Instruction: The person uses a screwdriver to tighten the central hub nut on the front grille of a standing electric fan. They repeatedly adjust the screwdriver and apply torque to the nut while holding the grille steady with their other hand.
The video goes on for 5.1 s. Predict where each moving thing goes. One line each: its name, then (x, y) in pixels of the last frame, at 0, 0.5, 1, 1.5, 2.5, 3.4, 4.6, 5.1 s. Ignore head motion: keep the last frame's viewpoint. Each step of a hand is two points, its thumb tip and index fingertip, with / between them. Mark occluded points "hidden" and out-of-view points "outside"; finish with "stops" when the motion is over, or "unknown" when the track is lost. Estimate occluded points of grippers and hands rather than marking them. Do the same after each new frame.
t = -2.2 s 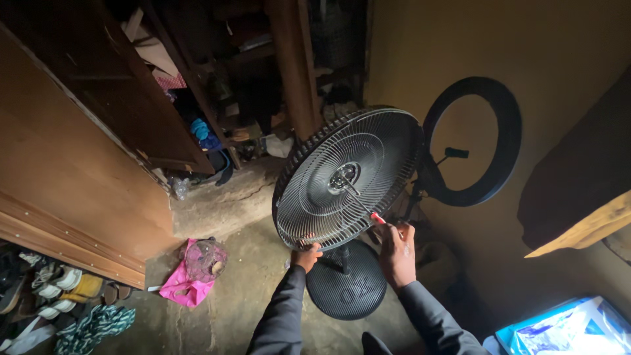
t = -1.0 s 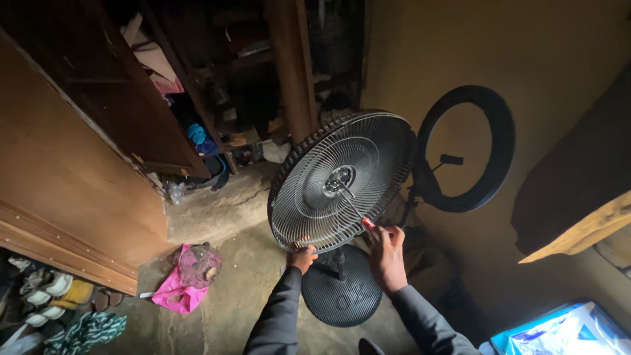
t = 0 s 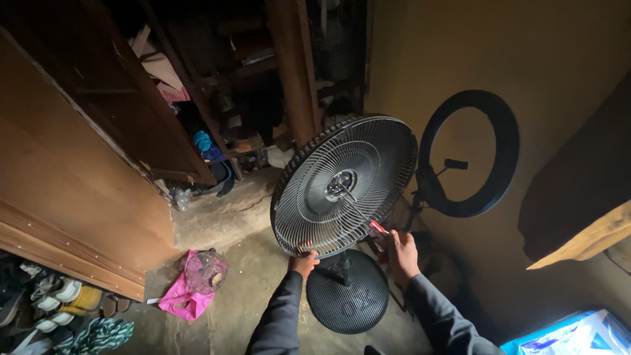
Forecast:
red-handled screwdriver: (371, 223) (369, 218) (369, 221) (365, 221) (370, 221) (371, 227) (384, 250) (385, 279)
black standing fan with wire grille: (343, 186) (343, 185) (344, 186) (343, 185) (348, 183) (347, 188) (356, 201) (358, 201)
left hand: (318, 246)/(318, 242) (319, 247)/(316, 240) (318, 247)/(316, 240) (318, 246)/(316, 242) (320, 247)/(317, 238) (316, 240)/(317, 242) (318, 252)/(317, 251) (348, 269)/(353, 274)
right hand: (390, 230)/(390, 235) (384, 233)/(392, 228) (382, 249)/(384, 232) (380, 232)/(378, 237) (384, 230)/(386, 235) (389, 239)/(381, 242) (406, 265)/(394, 268) (405, 304)/(400, 295)

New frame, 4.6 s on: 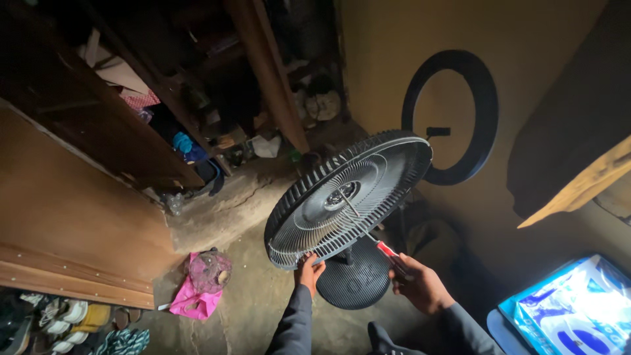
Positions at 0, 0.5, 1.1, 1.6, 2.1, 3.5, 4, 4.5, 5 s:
red-handled screwdriver: (379, 244) (384, 273) (420, 277) (428, 286) (424, 301) (403, 293) (403, 291) (407, 276) (395, 263)
left hand: (314, 250)/(313, 248) (346, 263)/(352, 264) (419, 267)/(434, 273) (434, 284)/(434, 296) (440, 307)/(436, 308) (405, 277)/(411, 301) (403, 277)/(412, 289) (405, 264)/(410, 261) (389, 250)/(395, 250)
right hand: (403, 257)/(391, 260) (406, 296)/(400, 286) (426, 324)/(429, 296) (525, 314)/(531, 310) (573, 322)/(581, 316) (570, 334)/(575, 333) (562, 308)/(569, 304) (418, 271)/(422, 264) (395, 255)/(399, 236)

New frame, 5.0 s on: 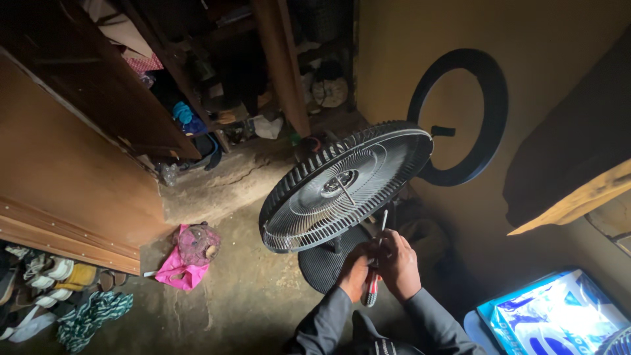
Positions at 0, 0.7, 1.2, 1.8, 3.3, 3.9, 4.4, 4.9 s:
red-handled screwdriver: (377, 260) (379, 270) (369, 232) (396, 248) (397, 248) (400, 246) (396, 249) (391, 251)
left hand: (372, 247)/(379, 247) (375, 253)/(383, 251) (366, 222)/(368, 222) (353, 200)/(358, 198) (360, 200)/(365, 200) (361, 196)/(366, 195) (363, 193)/(367, 192) (359, 191)/(370, 192)
right hand: (377, 251)/(383, 233) (374, 265)/(383, 220) (383, 260)/(380, 247) (406, 272)/(405, 257) (412, 273)/(405, 260) (412, 273)/(416, 259) (408, 275)/(404, 262) (405, 277)/(394, 266)

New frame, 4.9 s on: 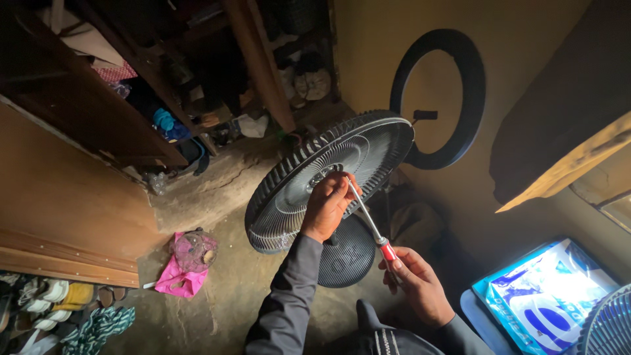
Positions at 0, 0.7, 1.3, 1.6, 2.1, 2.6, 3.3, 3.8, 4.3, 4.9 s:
red-handled screwdriver: (380, 238) (379, 240) (385, 241) (386, 230) (375, 214) (359, 194) (351, 185) (355, 188) (359, 191) (336, 175)
black standing fan with wire grille: (327, 177) (327, 177) (327, 177) (327, 177) (321, 166) (309, 157) (309, 153) (309, 154) (296, 149) (303, 150)
left hand: (343, 180)/(354, 181) (359, 188)/(369, 183) (337, 218)/(342, 208) (322, 191)/(308, 167) (302, 118)/(306, 105) (274, 100)/(278, 89) (272, 88)/(271, 87) (264, 97)/(266, 85) (241, 94)/(243, 82) (256, 91)/(259, 77)
right hand: (396, 262)/(385, 252) (388, 262)/(380, 254) (394, 261)/(388, 254) (395, 250)/(391, 243) (386, 233)/(384, 226) (371, 213)/(372, 205) (365, 204)/(367, 192) (367, 203)/(369, 195) (373, 208)/(375, 198) (347, 188)/(347, 182)

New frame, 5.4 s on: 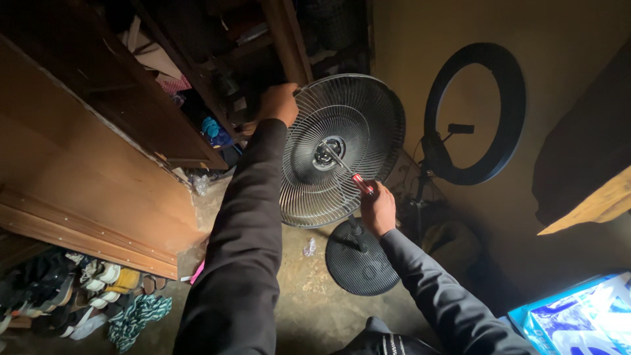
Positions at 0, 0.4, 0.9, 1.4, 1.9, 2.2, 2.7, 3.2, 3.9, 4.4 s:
red-handled screwdriver: (355, 176) (352, 175) (354, 170) (351, 166) (351, 164) (350, 163) (352, 164) (350, 175) (351, 173) (344, 168)
left hand: (287, 98)/(295, 85) (287, 97)/(295, 87) (288, 99)/(295, 87) (294, 103)/(299, 92) (295, 108)/(299, 89) (296, 109)/(300, 89) (296, 112)/(302, 93) (303, 110)/(311, 93) (297, 121)/(293, 101) (287, 119)/(288, 102)
right hand: (364, 191)/(364, 184) (364, 192)/(364, 185) (367, 189)/(366, 174) (361, 188)/(356, 171) (365, 179)/(372, 173) (366, 185)/(375, 167) (372, 182)/(381, 166) (364, 192)/(373, 175) (360, 193)/(369, 185) (357, 191)/(359, 172)

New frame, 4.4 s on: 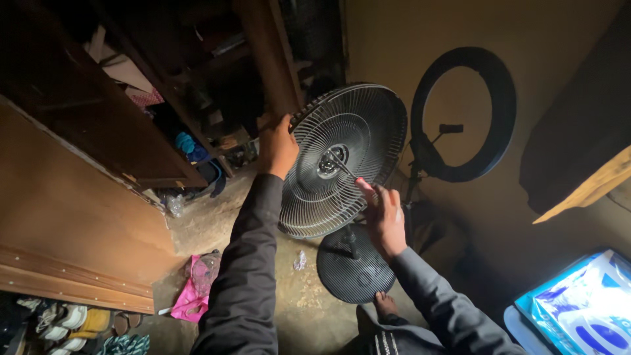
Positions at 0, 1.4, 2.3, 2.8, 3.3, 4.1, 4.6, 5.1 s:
red-handled screwdriver: (356, 179) (365, 183) (367, 195) (379, 195) (380, 194) (379, 193) stops
left hand: (290, 132)/(290, 115) (300, 133)/(295, 116) (290, 140)/(288, 120) (287, 137)/(287, 120) (300, 136)/(296, 117) (282, 127)/(281, 115) (277, 131)/(278, 119) (276, 133)/(277, 121)
right hand: (371, 202)/(372, 183) (381, 199)/(381, 194) (385, 212)/(382, 207) (394, 212)/(395, 207) (394, 212)/(396, 206) (391, 211)/(394, 204) stops

